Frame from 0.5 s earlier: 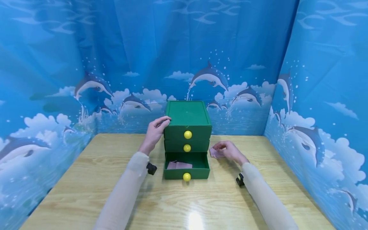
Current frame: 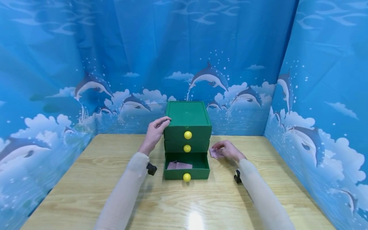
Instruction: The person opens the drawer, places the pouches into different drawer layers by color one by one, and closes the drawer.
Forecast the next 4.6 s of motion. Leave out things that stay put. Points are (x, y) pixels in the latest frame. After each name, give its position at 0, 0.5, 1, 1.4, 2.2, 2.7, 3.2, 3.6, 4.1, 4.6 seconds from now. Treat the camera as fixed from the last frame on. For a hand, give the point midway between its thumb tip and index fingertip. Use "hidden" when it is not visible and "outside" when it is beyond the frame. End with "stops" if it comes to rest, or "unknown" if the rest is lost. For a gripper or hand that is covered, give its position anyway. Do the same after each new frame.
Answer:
pink drawstring pouch: (216, 153) (216, 155) (217, 156) (219, 158) (220, 161) (217, 162) (212, 164) (206, 162) (199, 159) (195, 162)
right hand: (216, 151) (216, 153) (217, 155) (218, 155) (216, 157) (214, 158) (209, 159) (203, 158) (198, 154) (196, 159)

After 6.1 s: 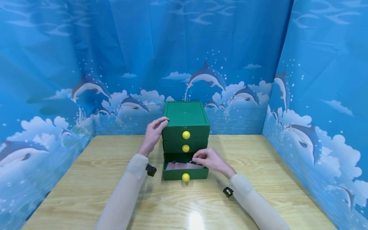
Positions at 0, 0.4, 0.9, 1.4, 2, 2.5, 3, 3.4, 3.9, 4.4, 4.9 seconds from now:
green drawer with yellow knob: (185, 171) (185, 171) (185, 171) (185, 171) (185, 171) (185, 169) (185, 167) (185, 165) (185, 163) (185, 162) (185, 159)
right hand: (192, 161) (190, 164) (187, 174) (184, 178) (182, 179) (182, 177) (182, 173) (182, 171) (182, 168) (184, 165) (184, 161)

